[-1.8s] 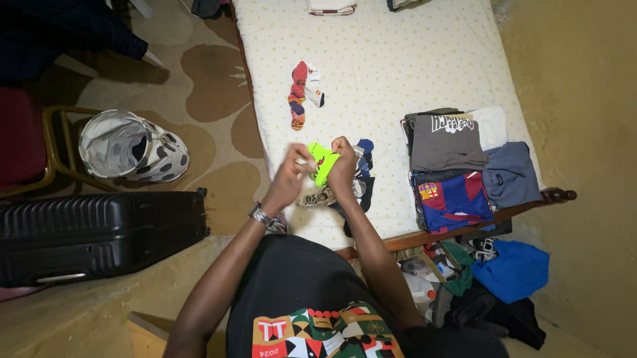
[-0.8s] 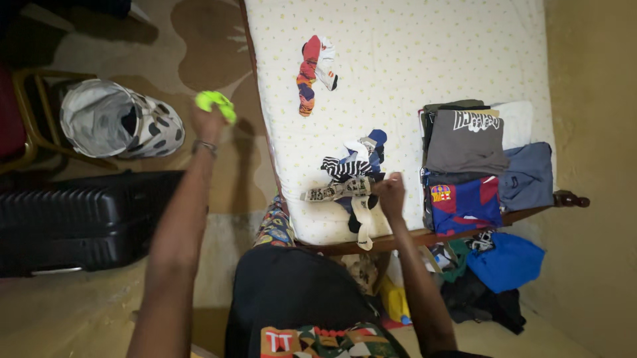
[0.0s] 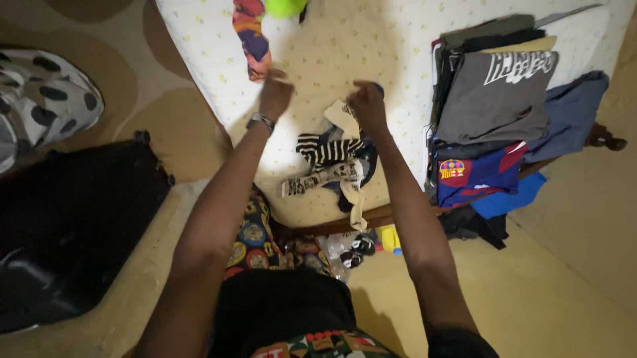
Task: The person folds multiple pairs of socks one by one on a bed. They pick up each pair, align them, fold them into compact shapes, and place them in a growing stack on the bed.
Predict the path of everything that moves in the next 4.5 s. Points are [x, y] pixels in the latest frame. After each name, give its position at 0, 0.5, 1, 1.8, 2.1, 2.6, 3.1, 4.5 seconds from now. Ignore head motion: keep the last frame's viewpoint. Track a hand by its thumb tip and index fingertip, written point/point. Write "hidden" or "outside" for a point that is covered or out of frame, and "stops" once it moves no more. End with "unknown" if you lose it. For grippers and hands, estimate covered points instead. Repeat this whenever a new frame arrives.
black and white striped socks: [326, 150] [314, 137] [272, 135] [279, 151] [282, 197] [275, 274] [302, 211] [310, 248]
gray patterned sock: [321, 179] [321, 179] [316, 170] [390, 117] stops
white ankle sock: [341, 118] [370, 121] [405, 128] stops
left hand: [295, 79]/[286, 67] [292, 139]/[291, 141] [274, 176]/[272, 154] [274, 190]/[263, 175] [275, 214]/[270, 196] [246, 271]/[289, 253] [256, 284]/[257, 237] [288, 230]/[294, 230]
right hand: [346, 91]/[354, 77] [377, 128]/[381, 129] [348, 171]/[351, 159] [323, 179]/[324, 170] [324, 185]/[324, 179] [309, 219]/[268, 196] [349, 176]/[338, 169] [321, 230]/[322, 221]

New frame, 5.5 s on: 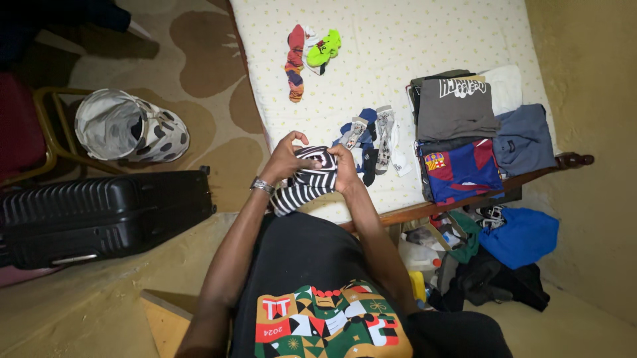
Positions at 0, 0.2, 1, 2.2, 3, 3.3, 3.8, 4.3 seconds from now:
black and white striped socks: [307, 177] [306, 148] [304, 146] [304, 158] [323, 155] [317, 150] [295, 141] [309, 150]
left hand: [312, 160]/[304, 146] [288, 143]/[287, 134] [287, 145]/[286, 137] [296, 147]/[293, 142] [308, 149]/[317, 153] [304, 146]/[307, 146] [314, 149]/[310, 150] [306, 147]/[309, 146]
right hand: [324, 152]/[314, 150] [307, 159]/[309, 156] [312, 156]/[317, 150] [313, 148]/[306, 139] [338, 154]/[339, 130] [326, 149]/[334, 132] [319, 142]/[317, 142] [320, 148]/[320, 143]

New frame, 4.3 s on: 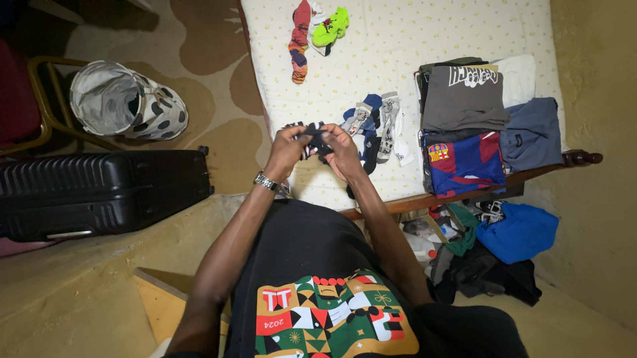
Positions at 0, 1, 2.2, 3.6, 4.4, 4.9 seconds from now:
black and white striped socks: [312, 139] [299, 133] [307, 140] [310, 132] [306, 137] [298, 145]
left hand: [309, 136]/[312, 135] [290, 132]/[281, 125] [296, 142]/[290, 130] [303, 151]/[300, 149] [290, 132]/[290, 120] [289, 137]/[299, 126]
right hand: [323, 138]/[324, 133] [308, 152]/[319, 138] [324, 139]/[326, 125] [332, 128]/[333, 125] [311, 139]/[324, 120] [303, 132]/[318, 134]

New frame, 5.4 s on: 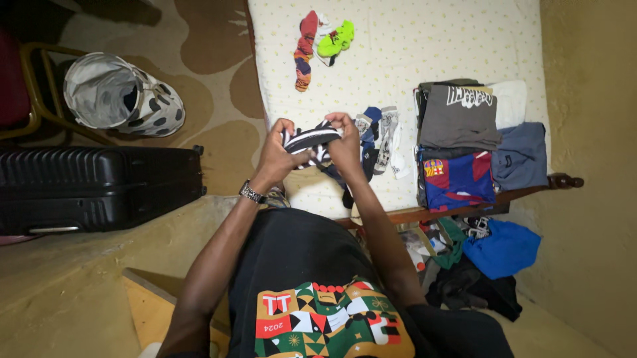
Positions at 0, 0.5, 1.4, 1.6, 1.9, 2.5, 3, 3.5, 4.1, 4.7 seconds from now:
black and white striped socks: [311, 141] [287, 130] [303, 128] [309, 135] [313, 147] [308, 142] [316, 136] [321, 124] [352, 123] [295, 126]
left hand: [313, 153]/[293, 133] [299, 130]/[288, 125] [292, 131]/[285, 134] [298, 137]/[289, 135] [306, 139]/[322, 134] [310, 133]/[310, 123] [299, 120]/[291, 119] [248, 113]/[246, 112] [213, 103]/[210, 104] [289, 120]/[286, 119]
right hand: [324, 131]/[325, 123] [322, 127]/[324, 135] [318, 137]/[330, 123] [323, 132]/[335, 118] [314, 133]/[317, 124] [310, 140]/[315, 141] [345, 127]/[343, 133] [398, 116]/[390, 119] [415, 116]/[406, 116] [323, 154]/[329, 149]

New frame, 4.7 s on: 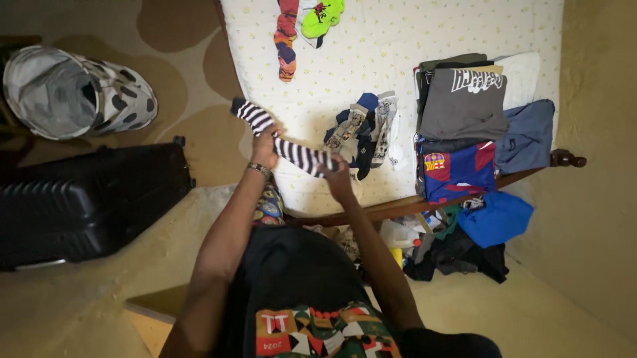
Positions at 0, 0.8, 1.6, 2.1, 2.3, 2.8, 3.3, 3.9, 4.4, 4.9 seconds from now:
black and white striped socks: [284, 142] [298, 43] stops
gray patterned sock with orange detail: [344, 129] [344, 129] [332, 132] [337, 154] [332, 165] [319, 178] [330, 175] [320, 184] [307, 144] [306, 159]
left hand: [276, 124]/[272, 122] [280, 62]/[284, 70] [324, 132]/[324, 133] [323, 166]/[319, 158] [320, 171]/[321, 162] [322, 192]/[324, 173] [322, 187]/[324, 182] [311, 176]/[310, 166] [304, 157]/[299, 151] [310, 172]/[299, 157]
right hand: [317, 165]/[323, 159] [358, 84]/[371, 73] [335, 152]/[339, 148] [336, 178]/[330, 173] [327, 185]/[323, 177] [316, 184]/[320, 181] [328, 189]/[334, 190] [337, 172]/[338, 169] [325, 147]/[330, 143] [324, 163]/[327, 149]

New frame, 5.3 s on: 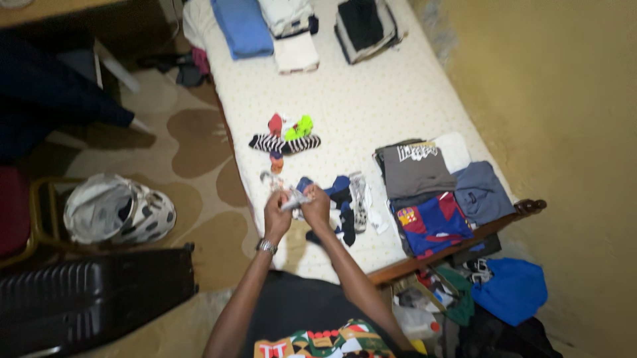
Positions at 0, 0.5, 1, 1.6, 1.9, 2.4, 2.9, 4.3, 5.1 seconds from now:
gray patterned sock with orange detail: [292, 198] [304, 198] [299, 190] [298, 208] [295, 205] [301, 203] [311, 213] [324, 201] [295, 208]
left hand: [288, 199]/[286, 203] [304, 209]/[294, 194] [291, 202]/[293, 189] [289, 200]/[287, 193] [293, 202]/[281, 196] [296, 212]/[293, 198] [298, 221]/[312, 212] [315, 206]/[311, 193] [290, 215]/[289, 211]
right hand: [304, 196]/[307, 196] [313, 197]/[317, 189] [307, 194]/[316, 189] [310, 200]/[305, 192] [298, 207]/[307, 196] [306, 205]/[314, 198] [316, 207]/[317, 207] [357, 214]/[360, 210] [358, 201]/[361, 200]

